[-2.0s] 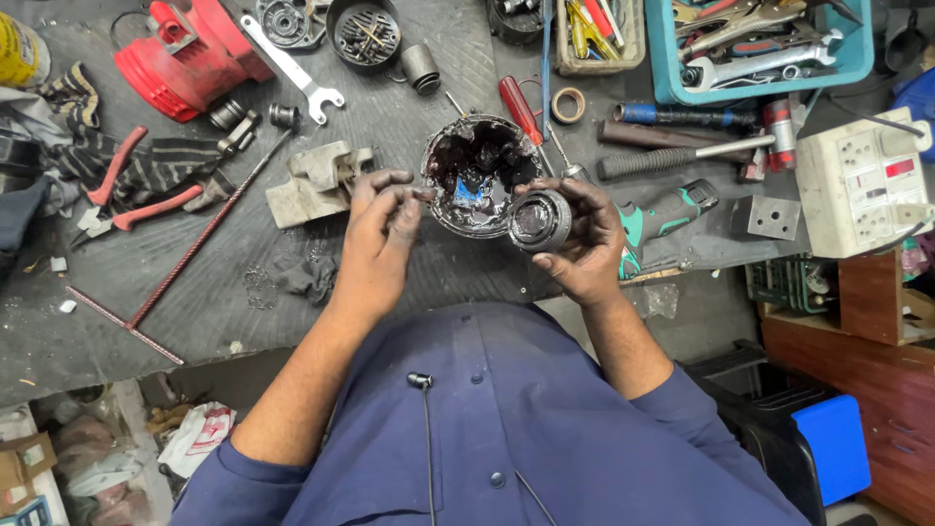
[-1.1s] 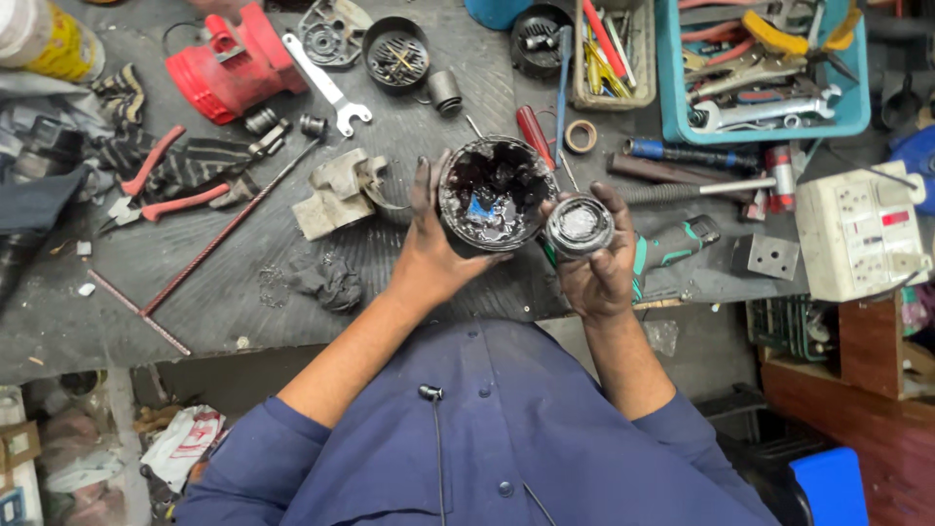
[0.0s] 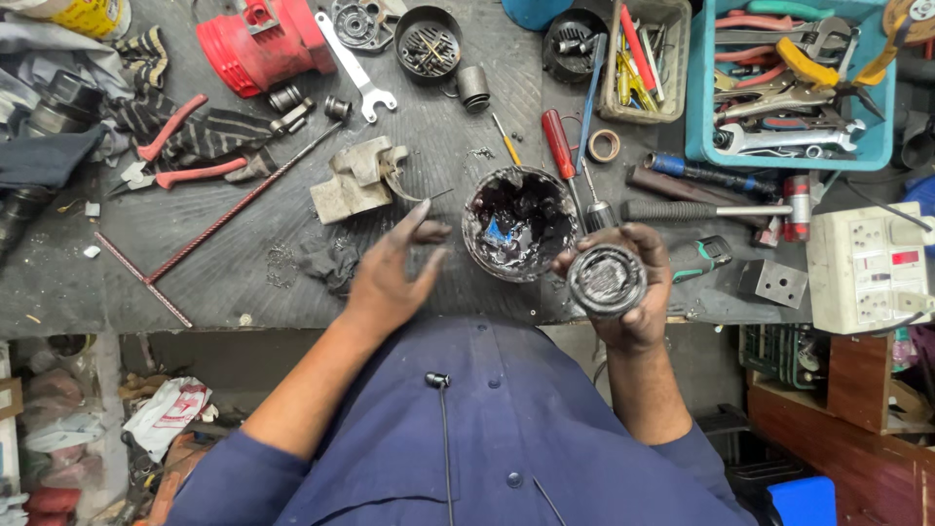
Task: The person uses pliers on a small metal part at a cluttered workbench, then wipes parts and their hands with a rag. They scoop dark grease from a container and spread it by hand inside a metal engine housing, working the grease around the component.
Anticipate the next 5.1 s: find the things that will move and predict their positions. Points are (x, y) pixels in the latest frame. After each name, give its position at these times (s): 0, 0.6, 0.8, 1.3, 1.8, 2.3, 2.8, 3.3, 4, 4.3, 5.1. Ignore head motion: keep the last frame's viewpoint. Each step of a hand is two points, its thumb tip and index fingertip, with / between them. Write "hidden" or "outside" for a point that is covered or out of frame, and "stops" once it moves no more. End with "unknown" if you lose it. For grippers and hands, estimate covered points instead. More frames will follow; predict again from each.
round metal gear and bearing part: (606, 279) (388, 298) (352, 296) (242, 136) stops
gray metal housing with bracket: (361, 178) (361, 178) (361, 178) (361, 178) (378, 231) (380, 254) (473, 331) (559, 308) (669, 288) (711, 286) (654, 286)
left hand: (446, 263)/(426, 201) (404, 341)/(312, 222) (357, 338)/(262, 211) (289, 186)/(171, 107) (354, 270)/(305, 177) (328, 278)/(253, 193) (342, 361)/(367, 287) (458, 307)/(511, 277) (543, 325)/(628, 308) (556, 362)/(656, 314) (523, 365)/(590, 290)
right hand: (626, 316)/(627, 225) (398, 319)/(419, 213) (358, 317)/(385, 218) (355, 192)/(344, 145) (366, 274)/(372, 222) (368, 292)/(377, 217) (505, 357)/(453, 289) (570, 333)/(560, 264) (716, 324)/(679, 241) (751, 340)/(706, 222) (635, 278)/(709, 263)

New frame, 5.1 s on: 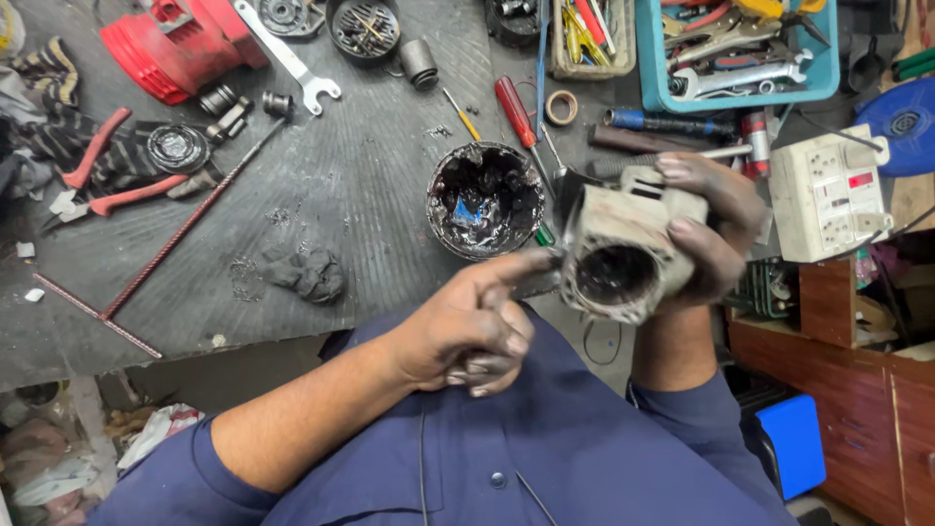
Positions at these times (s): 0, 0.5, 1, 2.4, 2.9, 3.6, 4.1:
gray metal housing with bracket: (628, 245) (589, 217) (636, 229) (613, 216) (622, 216) (595, 234) (595, 231)
left hand: (509, 344)/(565, 258) (452, 279)/(487, 242) (398, 235)/(472, 257) (435, 251)/(453, 193) (501, 302)/(500, 225) (592, 311)/(612, 253) (591, 370)/(585, 267)
right hand: (608, 241)/(679, 215) (582, 262)/(620, 178) (658, 270)/(654, 177) (658, 229)/(576, 195) (667, 238)/(597, 185) (638, 260)/(592, 207) (638, 250)/(585, 191)

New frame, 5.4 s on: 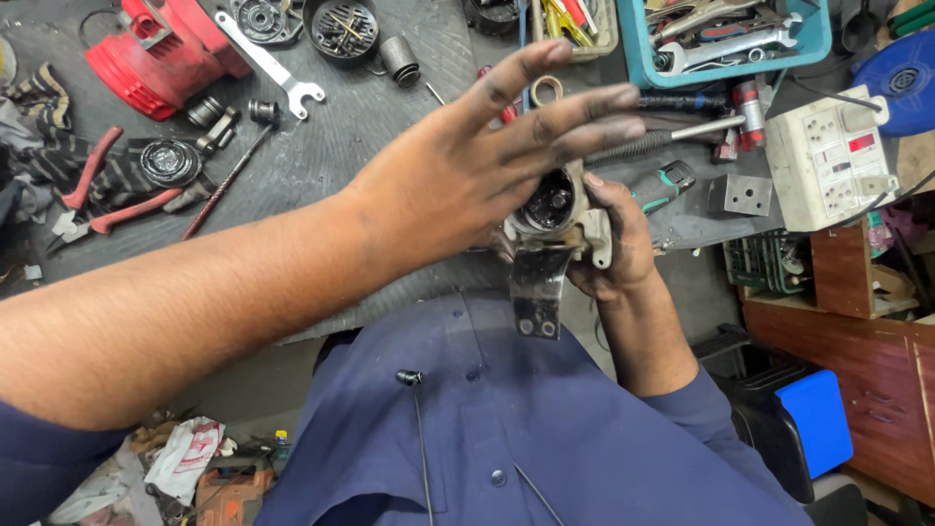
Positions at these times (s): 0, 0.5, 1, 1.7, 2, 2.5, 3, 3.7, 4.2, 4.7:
gray metal housing with bracket: (555, 207) (562, 189) (560, 190) (597, 238) (567, 248) (574, 219) (580, 218) (549, 202) (559, 193) (612, 179)
left hand: (507, 186)/(580, 134) (444, 271)/(455, 222) (437, 303)/(437, 226) (511, 277)/(569, 245) (451, 244)/(526, 254) (538, 333)/(518, 240) (531, 328)/(504, 249) (533, 316)/(520, 260) (442, 247)/(548, 223) (441, 206)/(429, 216)
right hand: (598, 174)/(549, 166) (603, 190)/(562, 163) (604, 186)/(560, 163) (559, 266)/(635, 195) (556, 276)/(607, 233) (541, 259)/(603, 226) (572, 227)/(600, 233) (534, 225)/(551, 224) (524, 226)/(574, 213) (600, 221)/(639, 155)

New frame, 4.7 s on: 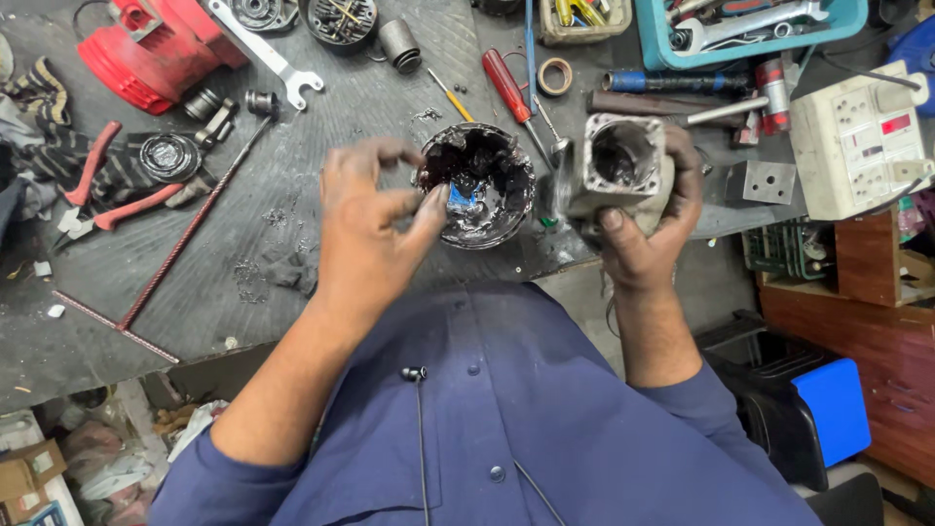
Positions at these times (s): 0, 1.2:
gray metal housing with bracket: (621, 172) (541, 239)
left hand: (441, 203)/(429, 213) (421, 189)/(382, 102)
right hand: (608, 217)/(651, 145) (556, 273)/(514, 189)

